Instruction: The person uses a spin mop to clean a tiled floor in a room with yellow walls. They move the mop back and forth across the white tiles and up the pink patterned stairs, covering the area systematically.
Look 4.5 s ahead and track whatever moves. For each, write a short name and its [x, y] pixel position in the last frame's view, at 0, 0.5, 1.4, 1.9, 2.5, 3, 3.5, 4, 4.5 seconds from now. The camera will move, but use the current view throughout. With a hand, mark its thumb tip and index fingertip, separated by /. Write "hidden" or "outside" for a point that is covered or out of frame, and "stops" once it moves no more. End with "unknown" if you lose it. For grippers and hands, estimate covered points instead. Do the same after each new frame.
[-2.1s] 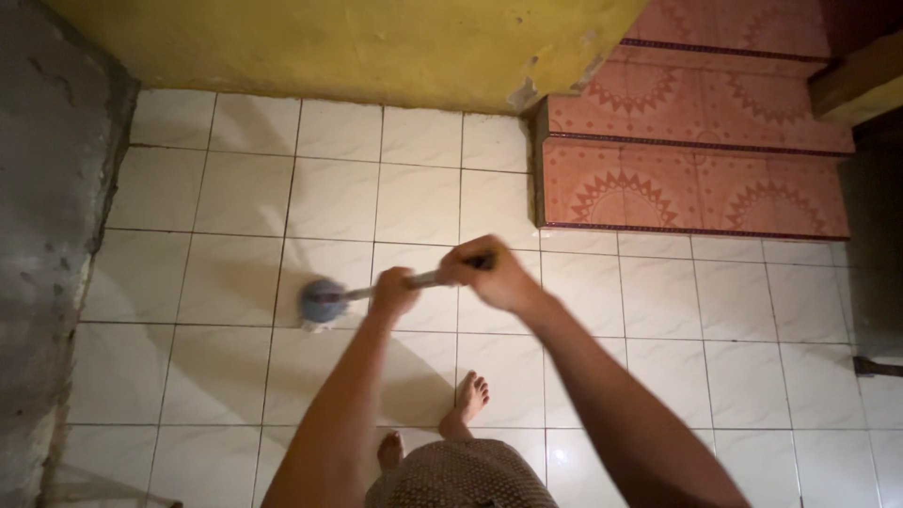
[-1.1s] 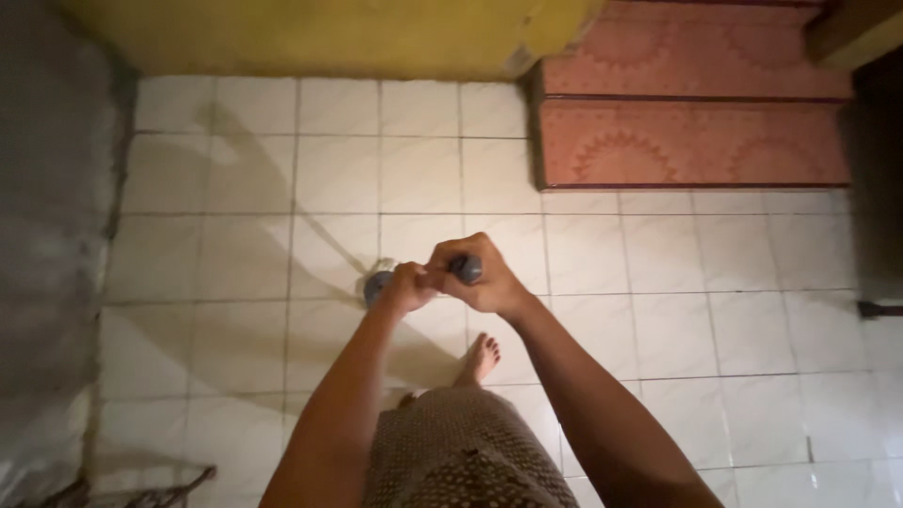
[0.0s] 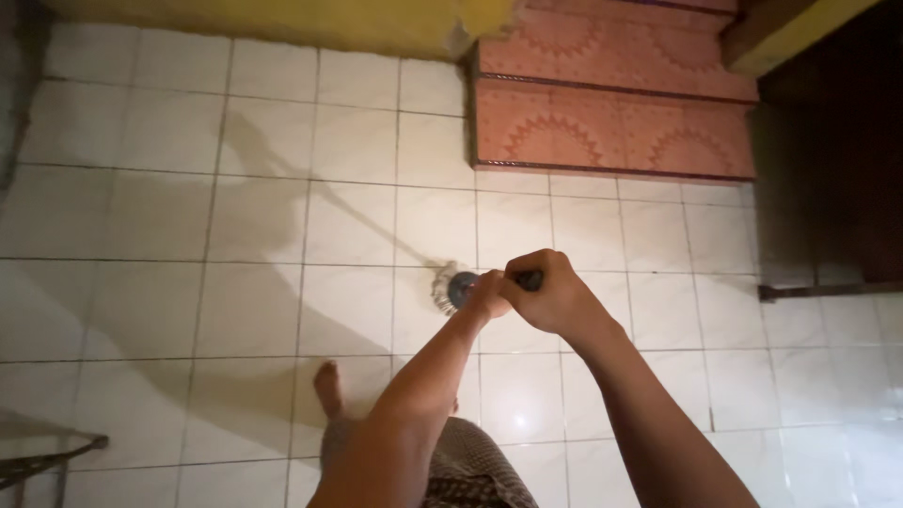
spin mop with blue round head: [487, 285] [431, 315] [257, 364] [406, 417] [472, 345] [428, 344] [123, 352] outside [225, 381]
left hand: [524, 294]/[519, 288] [447, 309]/[443, 315] [306, 341]/[293, 351] [438, 397]/[432, 404] [494, 324]/[483, 329] [443, 327]/[441, 332] [172, 336]/[171, 340] [27, 395]/[16, 401] [294, 357]/[306, 343]
right hand: [500, 281]/[510, 295] [457, 324]/[453, 328] [248, 380]/[251, 395] [363, 413]/[364, 436] [486, 370]/[481, 381] [455, 365]/[455, 384] [112, 358]/[106, 359] outside [151, 392]/[193, 400]

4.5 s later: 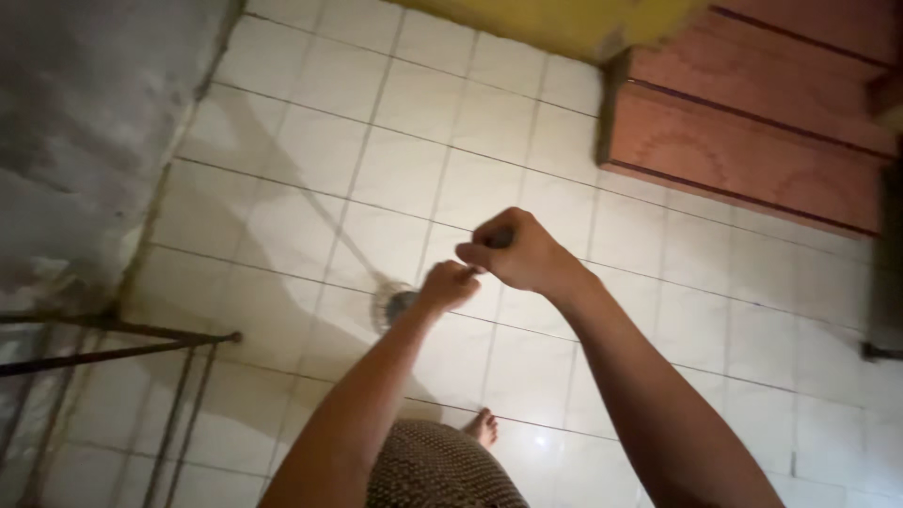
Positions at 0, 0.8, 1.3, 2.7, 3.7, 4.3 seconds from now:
spin mop with blue round head: [451, 279] [507, 341] [456, 341] [801, 200] outside outside
left hand: [476, 283]/[484, 274] [523, 333]/[496, 334] [467, 339]/[455, 341] [773, 214]/[749, 221] [871, 201]/[863, 202] outside
right hand: [465, 253]/[486, 271] [549, 352]/[545, 355] [512, 366]/[503, 363] [881, 205]/[880, 210] outside outside

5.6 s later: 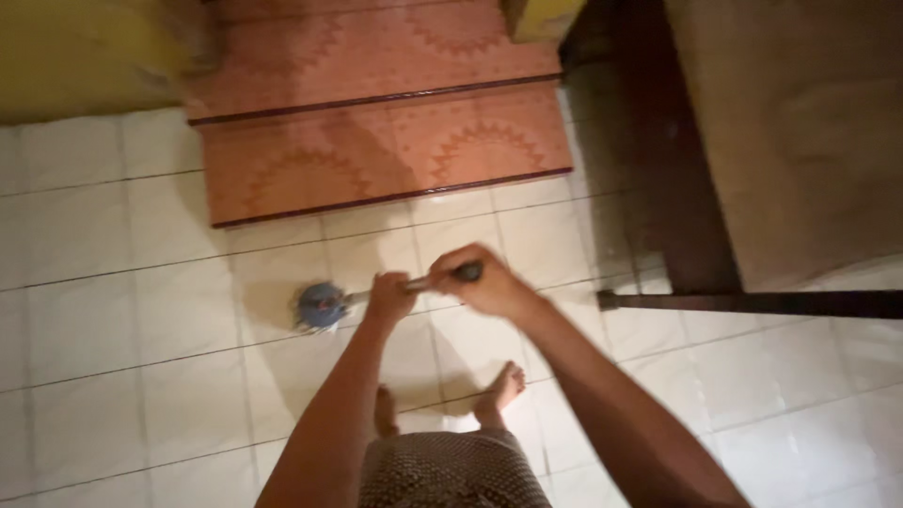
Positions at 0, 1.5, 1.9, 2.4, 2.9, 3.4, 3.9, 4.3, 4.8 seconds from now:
spin mop with blue round head: [401, 288] [557, 265] [559, 272] [383, 320] [662, 254] [697, 266] [672, 252] [529, 306] [246, 446]
left hand: [417, 286]/[408, 290] [564, 266]/[558, 267] [560, 284]/[551, 266] [397, 316]/[385, 319] [668, 279]/[655, 266] [678, 262]/[694, 266] [651, 275]/[650, 260] [523, 302]/[516, 305] [286, 409]/[283, 398]
right hand: [432, 283]/[432, 285] [602, 267]/[606, 275] [588, 293]/[602, 291] [425, 344]/[428, 342] [712, 265]/[708, 263] [753, 256]/[760, 267] [730, 267]/[737, 274] [581, 302]/[587, 312] outside/[204, 506]

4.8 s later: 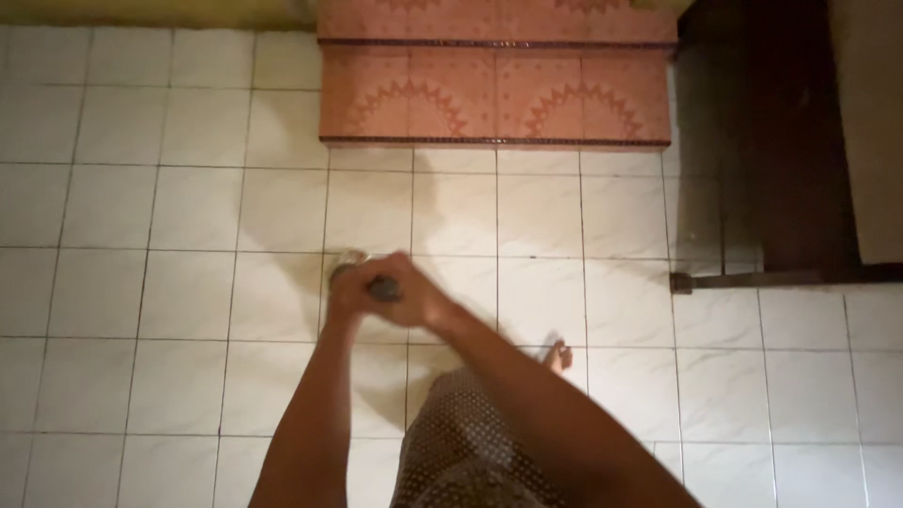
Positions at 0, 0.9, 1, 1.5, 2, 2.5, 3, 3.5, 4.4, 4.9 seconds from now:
spin mop with blue round head: [361, 281] [656, 325] [695, 348] [677, 359] [403, 388] [372, 400] [642, 415] [696, 427] [280, 437] [663, 408]
left hand: [385, 276]/[382, 269] [652, 322]/[649, 315] [690, 345]/[688, 336] [665, 348]/[654, 346] [427, 369]/[418, 367] [387, 374]/[376, 377] [650, 393]/[647, 388] [686, 410]/[680, 402] [321, 400]/[306, 394] [661, 372]/[654, 366]
right hand: [355, 301]/[345, 290] [711, 356]/[708, 358] [748, 377]/[746, 389] [741, 394]/[748, 405] [405, 434]/[418, 434] [384, 445]/[385, 450] [708, 484]/[715, 498] [748, 507]/[744, 506] outside [715, 492]/[712, 502]

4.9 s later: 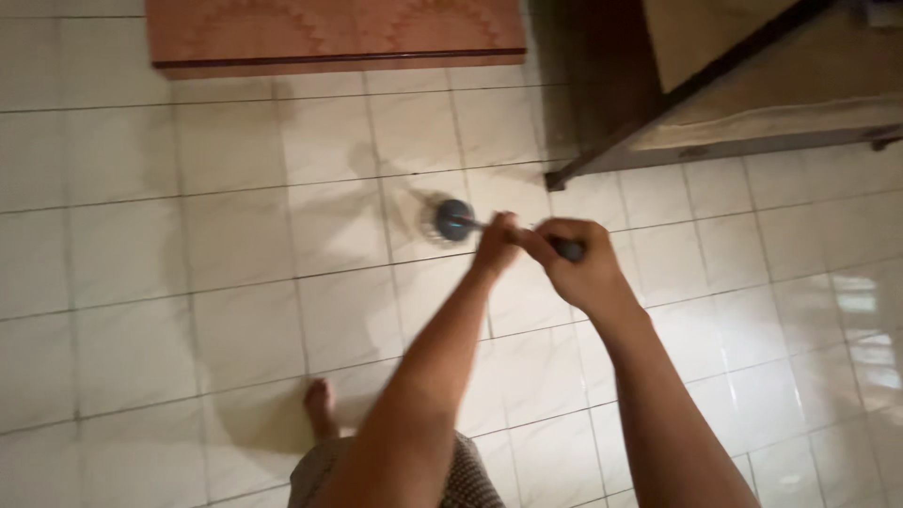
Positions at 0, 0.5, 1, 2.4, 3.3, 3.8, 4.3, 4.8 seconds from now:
spin mop with blue round head: [508, 233] [633, 290] [329, 321] [527, 394] outside outside outside outside
left hand: [522, 229]/[516, 227] [629, 303]/[623, 300] [348, 318]/[344, 320] [531, 378]/[530, 378] outside [51, 403]/[59, 409] outside outside
right hand: [521, 238]/[524, 254] [670, 268]/[666, 275] [343, 312]/[350, 325] [536, 437]/[537, 441] outside outside outside outside

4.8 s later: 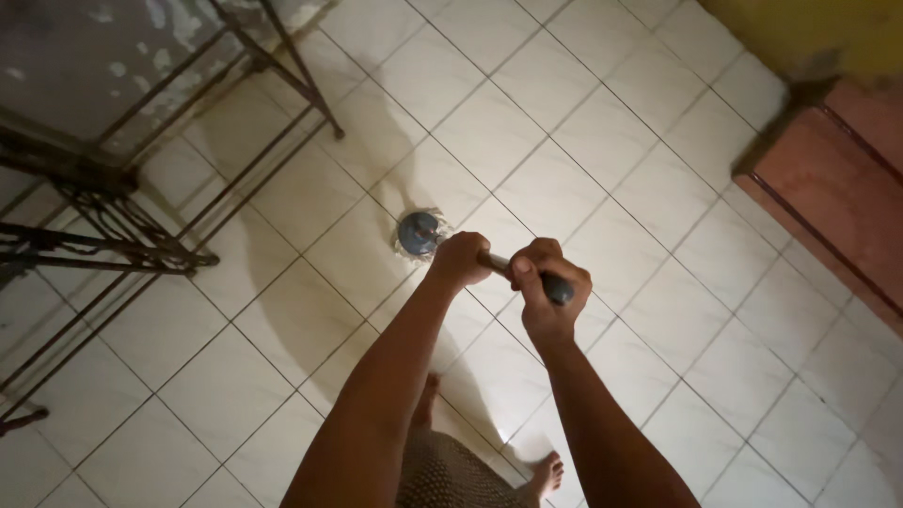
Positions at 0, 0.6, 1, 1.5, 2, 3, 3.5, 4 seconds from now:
spin mop with blue round head: [487, 260] [331, 251] [341, 252] [461, 197] [330, 279] [476, 223] [461, 249] [460, 242]
left hand: [484, 262]/[480, 263] [361, 250]/[356, 255] [369, 246]/[362, 255] [478, 199]/[472, 204] [350, 278]/[340, 286] [489, 236]/[485, 237] [470, 257]/[465, 264] [476, 252]/[469, 255]
right hand: [518, 258]/[520, 281] [378, 281]/[378, 286] [390, 251]/[384, 255] [457, 202]/[461, 215] [357, 254]/[355, 256] [475, 177]/[482, 207] [463, 218]/[473, 243] [462, 235]/[468, 249]

